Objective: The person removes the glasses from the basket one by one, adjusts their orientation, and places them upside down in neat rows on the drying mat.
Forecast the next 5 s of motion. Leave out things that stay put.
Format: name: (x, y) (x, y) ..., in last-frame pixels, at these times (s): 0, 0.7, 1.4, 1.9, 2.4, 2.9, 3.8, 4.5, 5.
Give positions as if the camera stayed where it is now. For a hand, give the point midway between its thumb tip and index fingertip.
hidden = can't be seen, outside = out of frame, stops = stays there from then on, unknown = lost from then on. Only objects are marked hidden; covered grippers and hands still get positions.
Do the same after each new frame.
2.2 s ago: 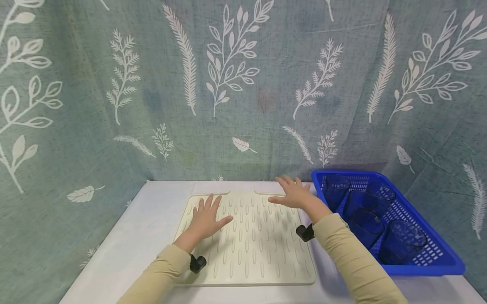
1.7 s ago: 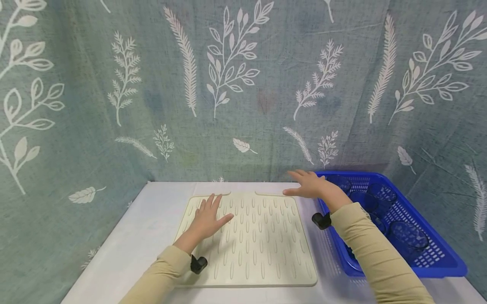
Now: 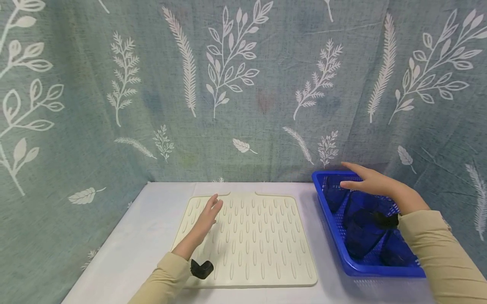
blue translucent glass: (396, 248) (396, 248) (396, 248) (396, 248) (396, 248) (398, 246) (399, 243) (406, 232) (407, 215)
left hand: (211, 197) (209, 200) (206, 200) (202, 201) (201, 201) (202, 201) (205, 201) stops
right hand: (331, 174) (360, 177) (384, 191) (392, 209) (392, 219) unknown

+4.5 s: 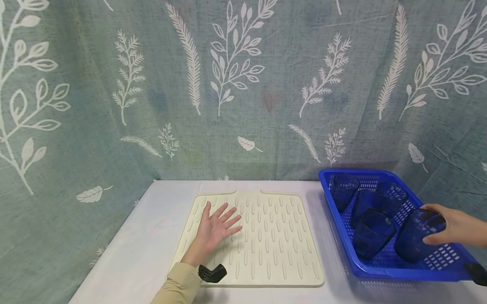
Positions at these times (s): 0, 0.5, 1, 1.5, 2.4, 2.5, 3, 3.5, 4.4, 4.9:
blue translucent glass: (419, 235) (420, 216) (422, 196) (405, 186) (373, 181) (368, 180) (343, 180) (321, 185) (298, 193) (292, 195)
left hand: (210, 201) (213, 200) (221, 199) (227, 192) (241, 186) (242, 186) (244, 188) (245, 190) (246, 194) (248, 197)

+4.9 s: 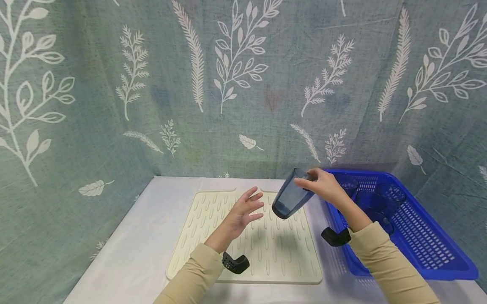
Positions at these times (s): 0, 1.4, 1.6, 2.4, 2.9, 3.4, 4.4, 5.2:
blue translucent glass: (293, 193) (282, 200) (281, 199) (279, 201) (275, 196) (268, 197) (257, 200) (241, 200)
left hand: (249, 194) (253, 200) (254, 201) (256, 204) (250, 198) (242, 192) (234, 186) (228, 186)
right hand: (292, 176) (288, 189) (287, 189) (286, 190) (283, 188) (279, 193) (270, 203) (274, 205)

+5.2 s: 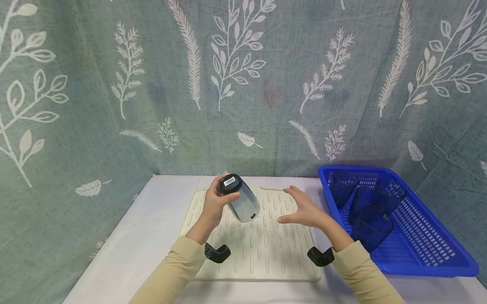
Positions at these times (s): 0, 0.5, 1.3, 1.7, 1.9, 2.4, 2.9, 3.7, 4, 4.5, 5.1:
blue translucent glass: (240, 198) (228, 198) (218, 197) (213, 198) (211, 197) (207, 195) stops
left hand: (226, 185) (217, 183) (209, 183) (205, 183) (203, 182) (199, 180) stops
right hand: (272, 203) (278, 200) (299, 200) (311, 202) (318, 203) (333, 204) (345, 205) (360, 207) (363, 208) stops

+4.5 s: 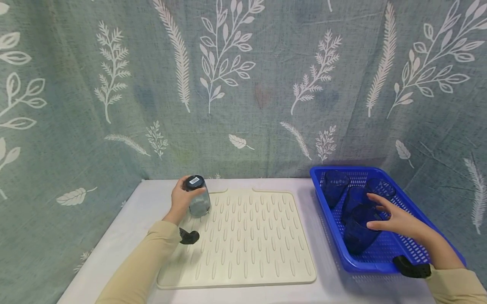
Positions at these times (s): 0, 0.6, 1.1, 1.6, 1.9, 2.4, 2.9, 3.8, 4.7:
blue translucent glass: (362, 231) (362, 231) (362, 231) (362, 231) (362, 231) (362, 231) (365, 229) (365, 228) (370, 214)
right hand: (358, 207) (358, 208) (360, 211) (360, 213) (359, 218) (357, 218) (355, 220) (353, 216) (360, 194)

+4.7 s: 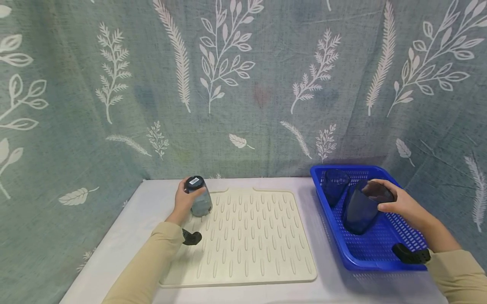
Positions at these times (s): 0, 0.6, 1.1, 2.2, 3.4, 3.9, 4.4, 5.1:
blue translucent glass: (365, 208) (359, 191) (351, 186) (312, 181) (284, 187) (277, 188) (271, 190) (266, 191)
left hand: (188, 182) (184, 178) (182, 171) (211, 170) (231, 183) (237, 188) (241, 193) (245, 197)
right hand: (360, 193) (359, 173) (347, 167) (312, 163) (289, 177) (282, 180) (278, 183) (275, 183)

